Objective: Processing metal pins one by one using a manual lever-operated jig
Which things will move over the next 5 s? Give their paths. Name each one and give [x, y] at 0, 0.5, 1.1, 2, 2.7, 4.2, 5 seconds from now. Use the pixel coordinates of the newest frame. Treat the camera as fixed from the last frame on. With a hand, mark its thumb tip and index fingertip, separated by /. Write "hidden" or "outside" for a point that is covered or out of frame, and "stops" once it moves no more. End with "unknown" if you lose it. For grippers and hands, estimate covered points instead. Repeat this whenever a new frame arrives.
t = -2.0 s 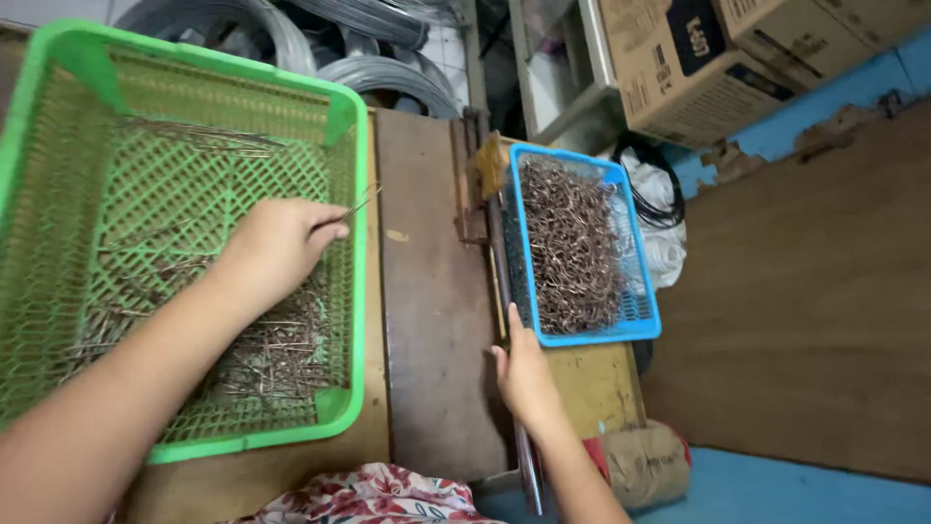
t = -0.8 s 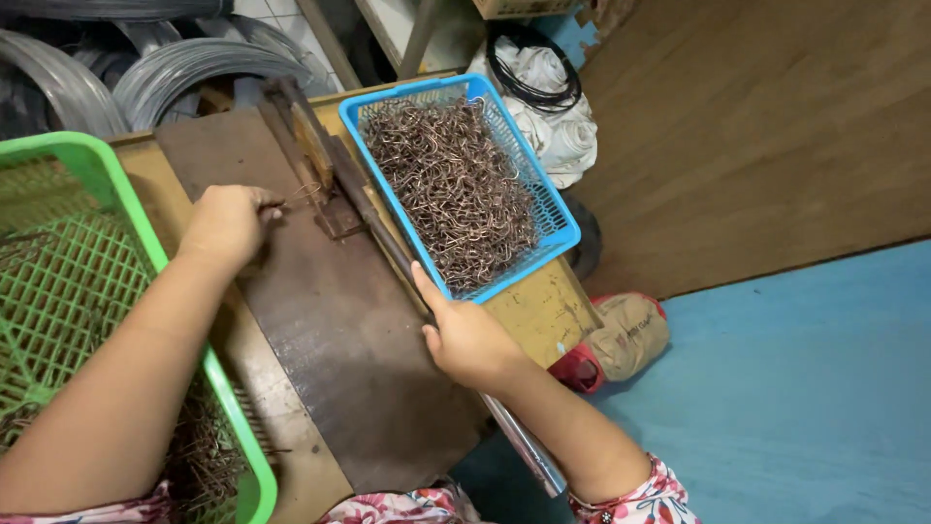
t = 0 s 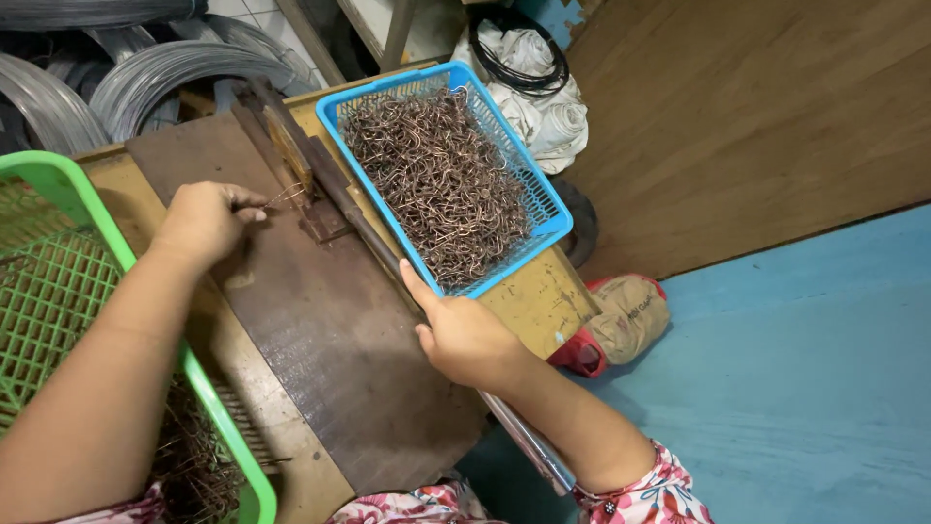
copper-colored wire pin: [282, 196] [303, 184] [310, 181] [311, 178] [310, 193] stops
left hand: [259, 212]/[266, 204] [290, 194]/[296, 181] [294, 193]/[299, 182] [293, 198]/[288, 176] [470, 291]/[462, 243] [465, 296]/[469, 249] [465, 297]/[467, 248]
right hand: [422, 329]/[404, 262] [418, 332]/[401, 266] [413, 339]/[398, 277] [408, 340]/[393, 279] [397, 341]/[421, 334] [413, 354]/[425, 344] [402, 342]/[425, 344]

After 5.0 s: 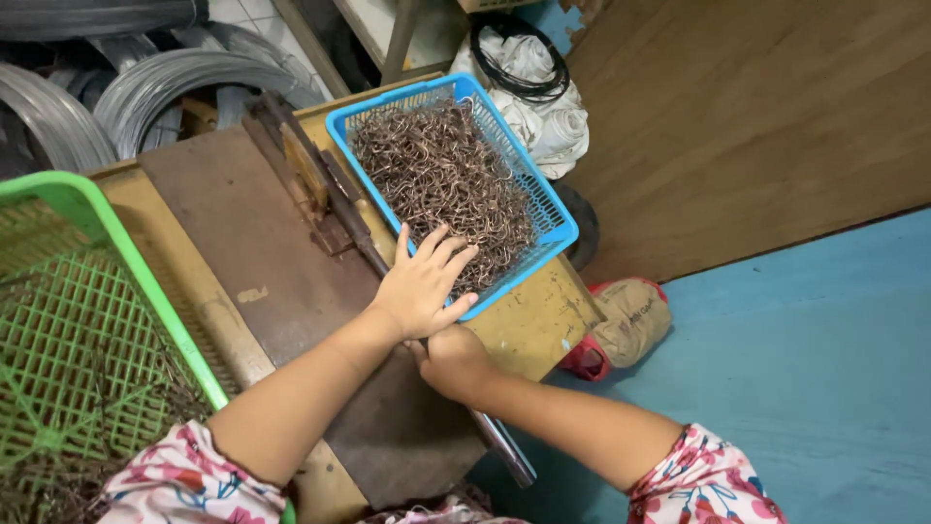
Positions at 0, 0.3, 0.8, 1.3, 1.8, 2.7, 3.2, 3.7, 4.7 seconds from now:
long metal jig lever: [391, 284] [388, 285] [395, 282] [396, 280] [410, 266] [395, 285] stops
copper-colored wire pin: [323, 202] [323, 202] [316, 199] [310, 204] [309, 211] [347, 238] [335, 237] hidden hidden
left hand: [474, 301]/[475, 252] [456, 297]/[453, 258] [299, 211]/[291, 205] [296, 209]/[289, 206] [295, 219]/[292, 214] [342, 242]/[344, 236] [326, 225]/[336, 251] [340, 234]/[363, 210] [320, 292]/[319, 262]
right hand: [411, 345]/[433, 347] [398, 346]/[422, 343] [407, 343]/[404, 283] [419, 344]/[407, 282] [433, 334]/[417, 259] [416, 340]/[406, 285] stops

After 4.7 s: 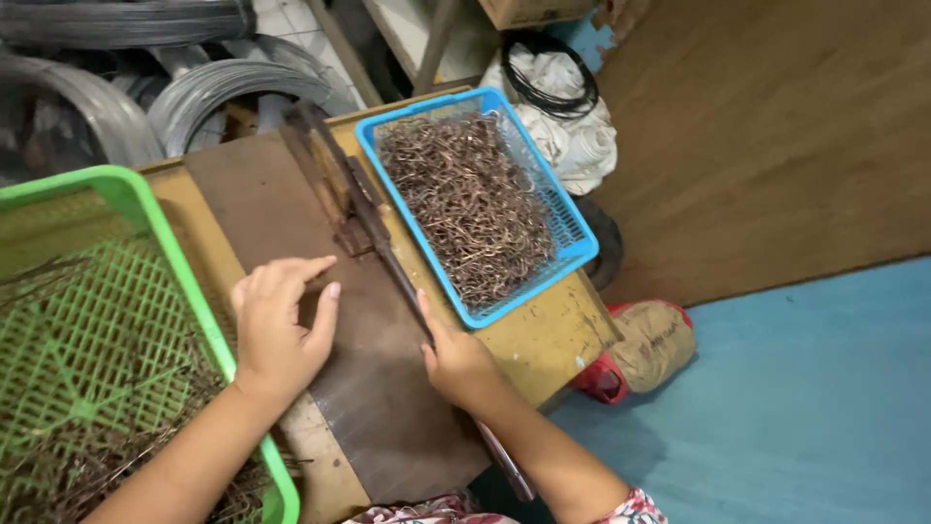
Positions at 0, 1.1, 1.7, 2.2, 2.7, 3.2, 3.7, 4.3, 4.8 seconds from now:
copper-colored wire pin: hidden hidden hidden hidden [116, 372] [119, 366] [103, 363] [116, 354] [98, 356]
left hand: [334, 292]/[334, 263] [225, 451]/[160, 404] [211, 439]/[177, 410] [192, 425]/[171, 425] [139, 376]/[150, 379] [126, 373]/[142, 358] [100, 368]/[124, 349] [121, 365]/[125, 333] [73, 355]/[112, 337]

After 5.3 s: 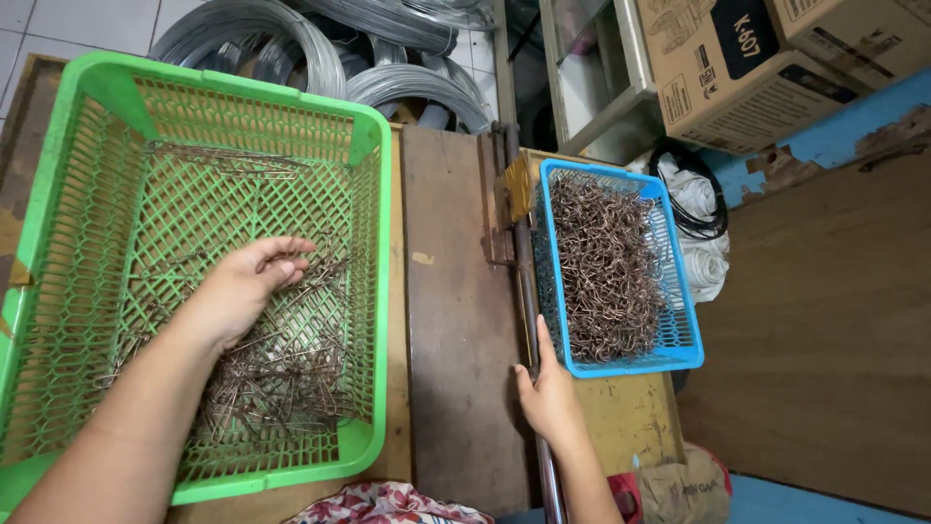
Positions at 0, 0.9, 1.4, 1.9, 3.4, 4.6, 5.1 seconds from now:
long metal jig lever: [529, 311] [534, 319] [557, 309] [550, 310] [537, 317] [534, 316] [525, 323]
copper-colored wire pin: [295, 262] [469, 224] [475, 215] [493, 213] [509, 214] [513, 213] [532, 215]
left hand: [291, 270]/[312, 246] [448, 237]/[452, 227] [453, 226]/[455, 212] [476, 223]/[480, 211] [480, 214]/[486, 211] [483, 213]/[490, 213] [537, 265]/[552, 240]
right hand: [519, 368]/[542, 315] [526, 375]/[544, 320] [555, 368]/[562, 306] [544, 370]/[558, 310] [528, 373]/[544, 317] [526, 372]/[544, 318] [512, 376]/[542, 332]

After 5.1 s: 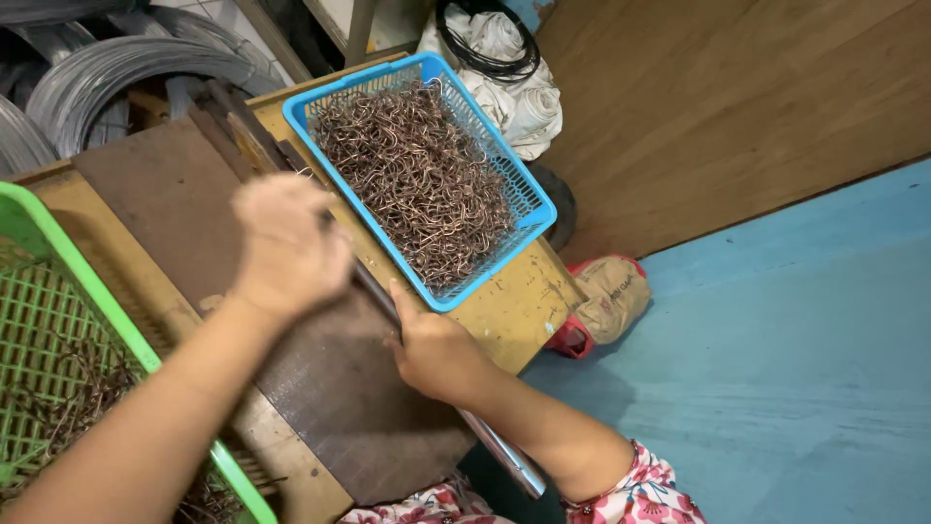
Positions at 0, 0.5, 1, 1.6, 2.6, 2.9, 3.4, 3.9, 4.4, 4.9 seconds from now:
long metal jig lever: [374, 288] [373, 287] [371, 281] [363, 271] [363, 269] [365, 269] [360, 271] [357, 273] [363, 281] [363, 284]
copper-colored wire pin: [297, 175] [297, 175] [297, 175] [297, 175] [297, 175] [297, 175] [297, 175] [297, 175] [268, 199] [261, 199]
left hand: [339, 232]/[331, 199] [460, 285]/[451, 238] [462, 290]/[455, 238] [458, 288]/[451, 242] [461, 285]/[452, 236] [460, 285]/[451, 235] [460, 284]/[451, 238] [419, 270]/[406, 270] [258, 206]/[246, 201] [248, 204]/[241, 199]
right hand: [392, 347]/[397, 285] [388, 335]/[411, 340] [405, 347]/[419, 344] [395, 338]/[414, 342] [388, 331]/[408, 331] [386, 329]/[410, 331] [382, 329]/[403, 331] [378, 334]/[394, 320] [387, 341]/[375, 283] [380, 342]/[374, 285]

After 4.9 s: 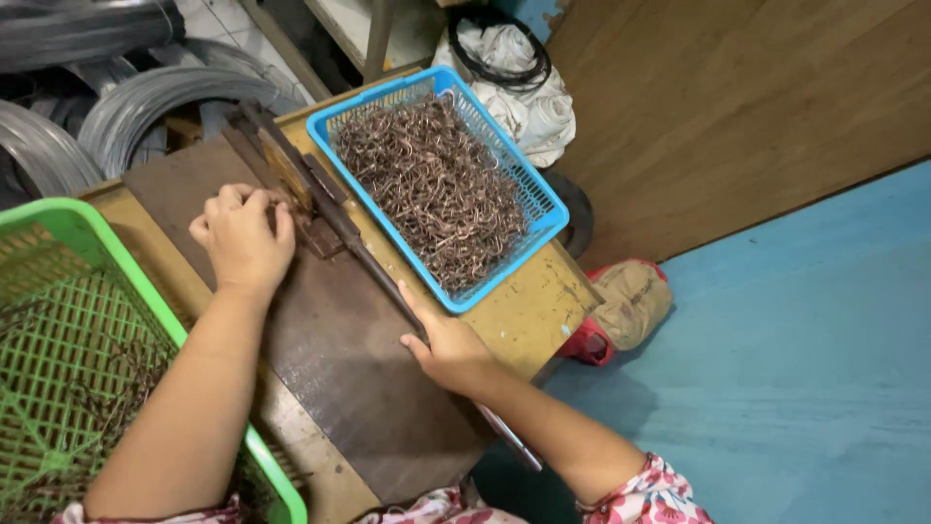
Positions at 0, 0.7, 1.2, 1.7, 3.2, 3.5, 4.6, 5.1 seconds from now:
copper-colored wire pin: [295, 207] [297, 212] [318, 224] [330, 241] hidden hidden hidden hidden
left hand: [283, 213]/[276, 209] [284, 215]/[279, 216] [299, 234]/[297, 235] [309, 259]/[319, 265] [381, 268]/[342, 196] [386, 309]/[360, 248] [180, 427]/[87, 396] [189, 430]/[102, 401]
right hand: [405, 338]/[399, 285] [415, 347]/[399, 286] [430, 333]/[409, 262] [425, 344]/[408, 283] [421, 345]/[406, 288] [420, 345]/[405, 289] [422, 336]/[411, 274] [421, 338]/[409, 276]

